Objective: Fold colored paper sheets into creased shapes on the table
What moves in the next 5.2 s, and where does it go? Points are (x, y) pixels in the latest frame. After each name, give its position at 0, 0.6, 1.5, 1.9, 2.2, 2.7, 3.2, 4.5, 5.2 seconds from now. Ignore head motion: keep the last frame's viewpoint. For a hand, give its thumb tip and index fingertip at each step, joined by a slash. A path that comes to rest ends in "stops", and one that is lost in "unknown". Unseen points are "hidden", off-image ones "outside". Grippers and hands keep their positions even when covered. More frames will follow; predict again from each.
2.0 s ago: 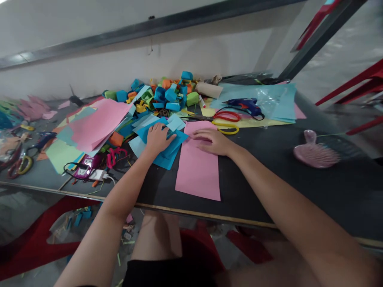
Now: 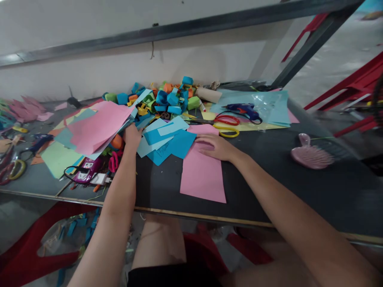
pink paper sheet: (203, 165) (203, 165) (203, 165) (203, 165) (203, 165) (207, 152) (206, 146) (206, 120) (223, 115)
light blue paper strip: hidden hidden (202, 140) (206, 136) (212, 132) (205, 170) (197, 174) (186, 138) (177, 132)
bright blue paper piece: (181, 144) (181, 144) (183, 137) (178, 134) (165, 138) (126, 157) stops
bunch of blue paper scraps: (160, 134) (160, 134) (160, 134) (157, 132) (150, 130) (149, 125) stops
left hand: (141, 129)/(135, 124) (147, 120)/(148, 118) (193, 152)/(193, 136) (183, 142)/(181, 129) (185, 135)/(188, 127) (201, 158)/(201, 140) (201, 153)/(195, 135) (181, 135)/(180, 130) (176, 127)/(171, 122)
right hand: (198, 150)/(192, 143) (203, 140)/(200, 137) (207, 133)/(203, 129) (212, 130)/(210, 122) (218, 129)/(222, 122) (207, 169)/(209, 161) (201, 172)/(221, 155) (203, 119)/(206, 117) (229, 110)/(230, 107)

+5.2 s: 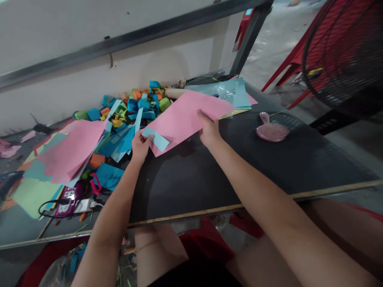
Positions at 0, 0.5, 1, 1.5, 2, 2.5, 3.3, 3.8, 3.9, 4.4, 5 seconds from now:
pink paper sheet: (186, 118) (185, 123) (187, 126) (187, 138) (197, 140) (181, 140) (152, 94) (170, 140) (172, 144) (167, 139) (168, 130)
light blue paper strip: (156, 139) (163, 144) (163, 145) (166, 147) (166, 144) (157, 130) (180, 122) (176, 140) (176, 143) (174, 153) (175, 149)
left hand: (153, 134)/(148, 131) (160, 139)/(157, 134) (161, 139)/(159, 136) (163, 141)/(162, 139) (169, 144)/(168, 141) (157, 135)/(155, 135) (154, 120)/(163, 118) unknown
right hand: (195, 109)/(197, 106) (203, 109)/(204, 108) (210, 106)/(229, 95) (188, 124)/(183, 117) (165, 138)/(182, 141) (177, 132)/(178, 133) (178, 135)/(190, 106) (186, 164)/(184, 152) (183, 178)/(180, 173) (180, 152)/(179, 151) (187, 148)/(186, 148)

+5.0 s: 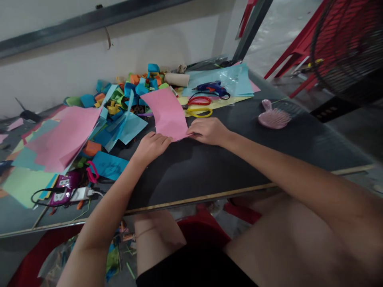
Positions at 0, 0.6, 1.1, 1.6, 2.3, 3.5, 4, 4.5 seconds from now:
left hand: (167, 140)/(170, 140) (163, 132)/(162, 132) (159, 129)/(158, 131) (158, 129)/(159, 129) (159, 134)/(160, 134) (159, 139)/(162, 138) stops
right hand: (186, 135)/(186, 135) (184, 133)/(186, 133) (181, 127)/(184, 130) (182, 126)/(184, 129) (180, 129)/(181, 132) (179, 140)/(182, 138) stops

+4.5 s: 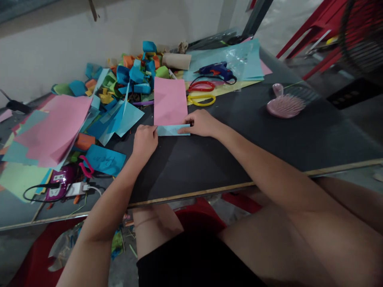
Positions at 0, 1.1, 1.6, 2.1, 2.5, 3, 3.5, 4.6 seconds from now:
left hand: (155, 131)/(158, 132) (156, 133)/(158, 129) (155, 132)/(157, 124) (168, 146)/(168, 131) (172, 152)/(168, 131) (173, 150)/(165, 130) (171, 149)/(161, 131) (170, 150)/(160, 135)
right hand: (176, 132)/(182, 131) (178, 131)/(179, 128) (177, 128)/(176, 119) (178, 130)/(171, 130) (169, 146)/(167, 129) (182, 147)/(181, 127) (171, 143)/(170, 128) (144, 135)/(141, 121)

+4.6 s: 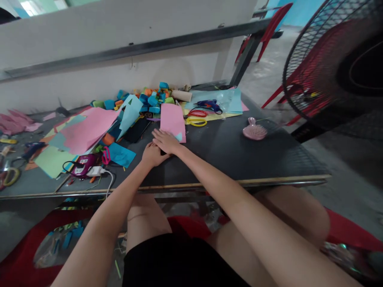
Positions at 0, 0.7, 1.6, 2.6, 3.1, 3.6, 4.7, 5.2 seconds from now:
left hand: (171, 153)/(165, 142) (173, 152)/(167, 139) (173, 151)/(168, 139) (173, 151)/(168, 139) (173, 151)/(169, 139) (173, 151)/(169, 139) (166, 139)/(168, 137) (167, 141)/(168, 135)
right hand: (153, 139)/(153, 130) (168, 134)/(168, 124) (190, 128)/(200, 116) (186, 125)/(193, 121) (194, 122)/(206, 120) (193, 125)/(203, 116) (182, 121)/(179, 123) (172, 133)/(173, 134)

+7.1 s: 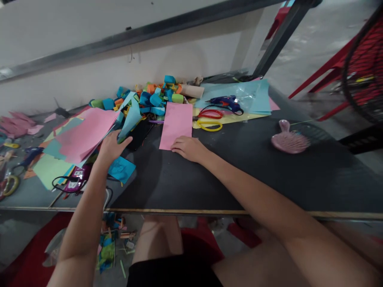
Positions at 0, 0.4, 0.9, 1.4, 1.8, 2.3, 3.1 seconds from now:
bright blue paper piece: (122, 169) (123, 171) (122, 145) (120, 135) stops
left hand: (131, 138)/(124, 133) (123, 171)/(130, 160) (125, 139)/(125, 140) (161, 132)/(160, 129) (176, 141)/(175, 141) (175, 143)/(177, 144) (163, 136)/(165, 136)
right hand: (173, 150)/(171, 151) (175, 143)/(174, 144) (178, 140)/(176, 142) (183, 136)/(180, 139) (183, 137)/(182, 139) (180, 141)/(179, 143) (204, 127)/(206, 125)

